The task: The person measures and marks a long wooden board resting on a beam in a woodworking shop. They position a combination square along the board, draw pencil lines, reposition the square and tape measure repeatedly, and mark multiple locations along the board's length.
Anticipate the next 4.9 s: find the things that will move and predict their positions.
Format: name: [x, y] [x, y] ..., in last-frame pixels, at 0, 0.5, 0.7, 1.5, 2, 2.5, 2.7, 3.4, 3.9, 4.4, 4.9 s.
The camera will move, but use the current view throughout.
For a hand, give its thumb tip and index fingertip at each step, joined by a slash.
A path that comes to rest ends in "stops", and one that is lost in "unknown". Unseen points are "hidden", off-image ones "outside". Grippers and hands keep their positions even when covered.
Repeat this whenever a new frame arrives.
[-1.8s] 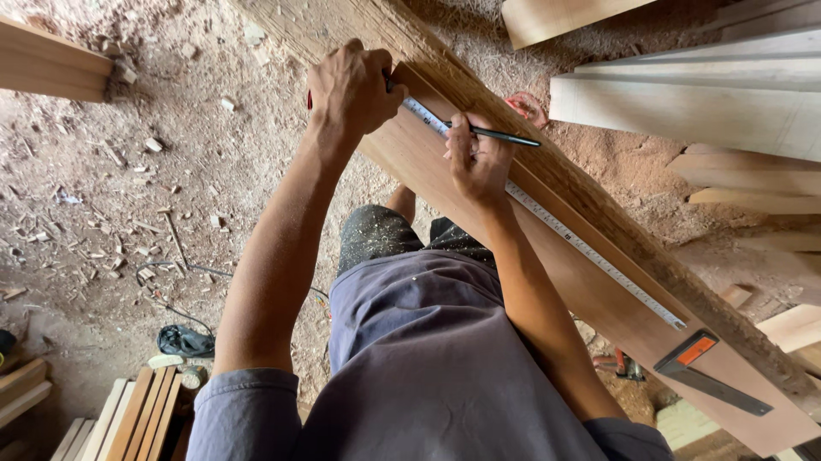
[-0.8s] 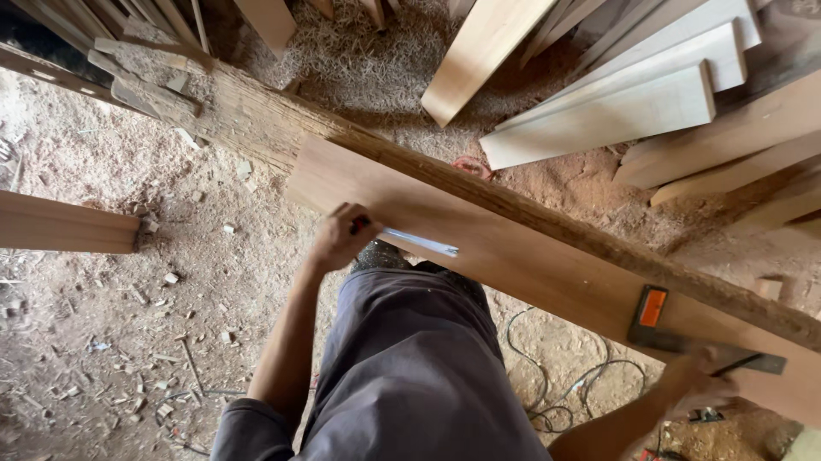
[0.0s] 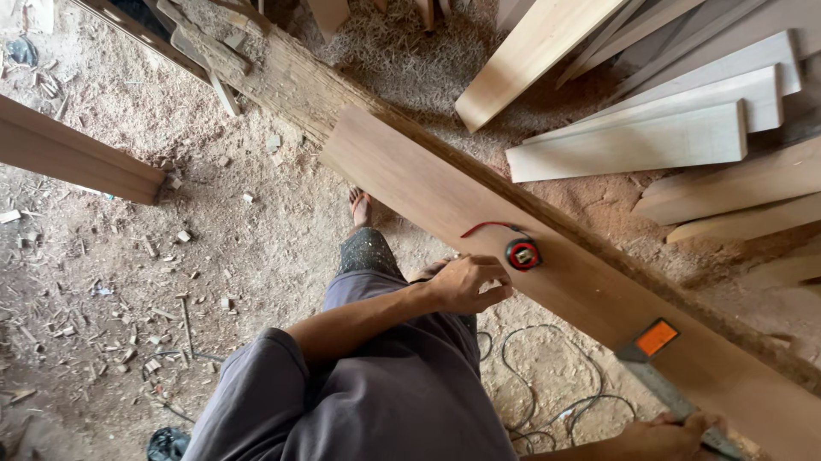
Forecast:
metal square with orange handle: [661, 384] [382, 179] [309, 151] [310, 134] [309, 134] [309, 135] [310, 137] [307, 134] stops
black pen: [602, 324] [481, 244] [435, 213] [378, 196] [375, 189] [373, 187] [379, 186] [403, 175] [402, 172] [400, 172] [396, 170]
left hand: [506, 293]/[507, 284] [364, 176]/[365, 169] [297, 133]/[292, 124] [300, 105]/[292, 97] [302, 111]/[287, 100] [299, 114]/[280, 100] stops
right hand: [710, 410]/[709, 413] [453, 216]/[448, 217] [408, 201]/[411, 201] [382, 191]/[391, 176] [379, 192]/[387, 174] [379, 190]/[386, 175] [384, 190]/[390, 182] [377, 157]/[379, 156] [375, 155]/[377, 155] stops

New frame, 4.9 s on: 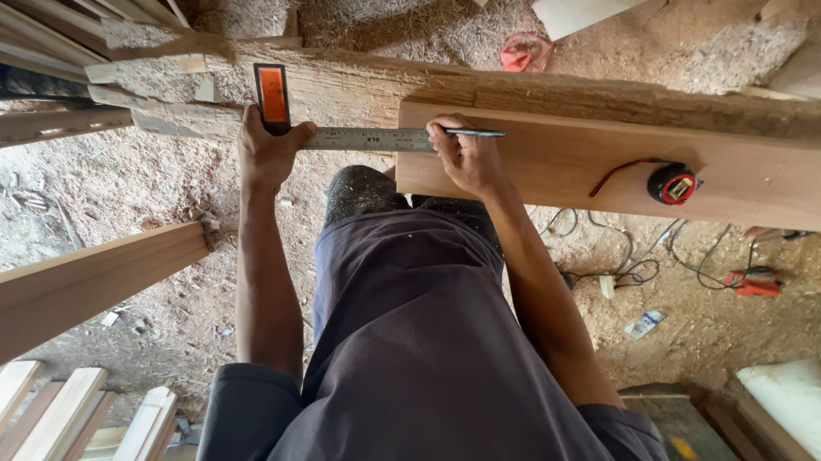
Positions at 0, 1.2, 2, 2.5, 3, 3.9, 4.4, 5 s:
metal square with orange handle: [339, 138] [432, 148] [402, 142] [405, 144] [406, 149] [436, 142] [432, 148] [430, 146]
black pen: [468, 132] [564, 171] [549, 138] [458, 125] [382, 82] [534, 85] [514, 99] [411, 88]
left hand: [316, 116]/[284, 113] [441, 191]/[440, 186] [414, 179]/[411, 170] [415, 179]/[415, 171] [421, 178]/[417, 175] [452, 178]/[448, 171] [442, 181]/[440, 173] [443, 178]/[441, 172]
right hand: [430, 122]/[428, 121] [532, 163]/[525, 151] [506, 157]/[501, 145] [422, 142]/[420, 138] [356, 112]/[373, 111] [508, 83]/[503, 97] [484, 104]/[479, 112] [385, 118]/[390, 112]

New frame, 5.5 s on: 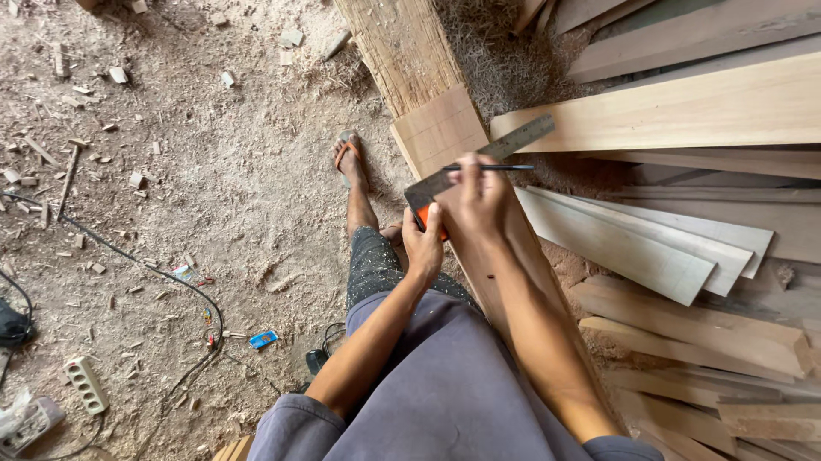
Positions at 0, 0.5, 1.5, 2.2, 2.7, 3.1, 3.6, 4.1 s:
red and black tape measure: hidden hidden hidden hidden [530, 312] [515, 274] [513, 281] [513, 281]
metal square with orange handle: [443, 179] [451, 165] [443, 168] [456, 157] [486, 213] [527, 284] [504, 304] [534, 346]
black pen: [489, 168] [540, 200] [489, 151] [427, 155] [553, 278] [522, 281] [493, 368] [507, 380]
left hand: [436, 201]/[433, 196] [429, 194]/[430, 194] [429, 193]/[429, 194] [428, 194]/[422, 196] [473, 253]/[465, 245] [483, 319]/[475, 309] [465, 367]/[461, 353] [479, 371]/[513, 356]
right hand: [466, 152]/[455, 156] [532, 182]/[515, 186] [458, 135]/[449, 142] [405, 147]/[401, 158] [534, 283]/[559, 281] [483, 277]/[522, 273] [481, 359]/[465, 348] [503, 371]/[492, 359]

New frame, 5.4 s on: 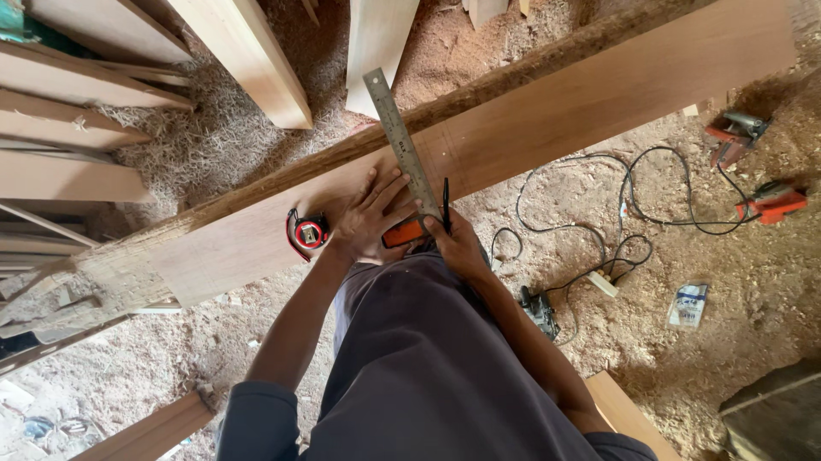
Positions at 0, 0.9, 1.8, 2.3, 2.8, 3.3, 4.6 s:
black pen: [446, 205] [439, 147] [470, 199] [457, 200] [457, 200] [496, 164] [459, 162]
right hand: [427, 218]/[422, 218] [425, 144]/[425, 135] [458, 194]/[458, 203] [445, 206]/[441, 217] [446, 205]/[440, 218] [464, 166]/[459, 166] [437, 149]/[439, 142]

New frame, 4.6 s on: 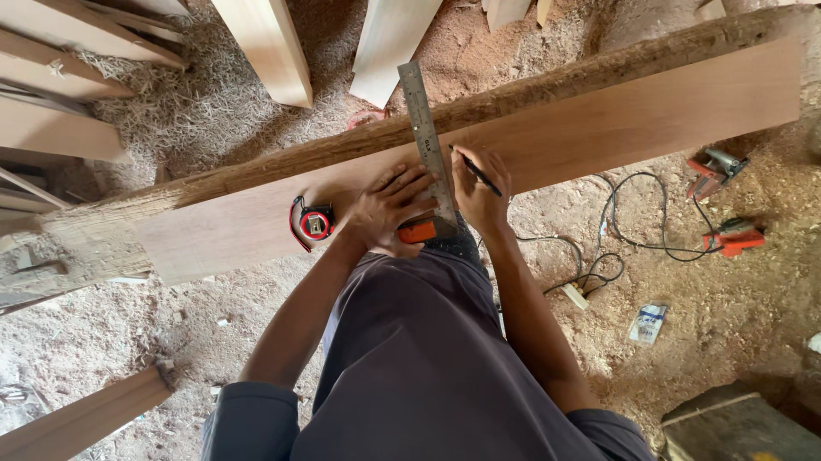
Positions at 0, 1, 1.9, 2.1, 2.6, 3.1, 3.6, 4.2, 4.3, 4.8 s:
metal square with orange handle: [432, 160] [436, 162] [437, 160] [437, 160] [434, 162] [437, 160] [452, 159] [454, 162] [455, 159] [452, 155]
black pen: [476, 172] [509, 202] [503, 175] [501, 171] [509, 197] [473, 214] [482, 202] [492, 199] [516, 199] [485, 190]
left hand: [417, 249]/[436, 202] [416, 246]/[438, 200] [419, 245]/[439, 200] [420, 246]/[439, 200] [415, 247]/[438, 202] [419, 243]/[438, 207] [434, 238]/[453, 207] [439, 240]/[455, 208] [437, 239]/[455, 207] [432, 237]/[452, 204]
right hand: [456, 156]/[459, 150] [489, 186]/[491, 181] [485, 157]/[488, 150] [484, 155]/[487, 147] [487, 187]/[488, 184] [468, 215]/[466, 217] [466, 202]/[459, 212] [485, 200]/[473, 210] [500, 194]/[486, 200] [474, 180]/[475, 178]

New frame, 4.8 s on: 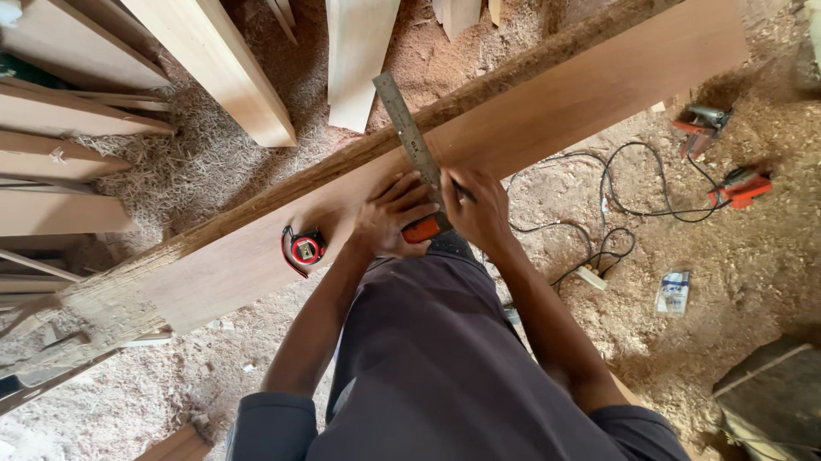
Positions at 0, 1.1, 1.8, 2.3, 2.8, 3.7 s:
black pen: [458, 187] [465, 198] [468, 195] [463, 130] [455, 131] [527, 189]
right hand: [445, 179]/[447, 178] [450, 197]/[446, 206] [453, 195]/[444, 204] [446, 119]/[441, 117] [438, 139]/[446, 152] [510, 200]/[503, 212]

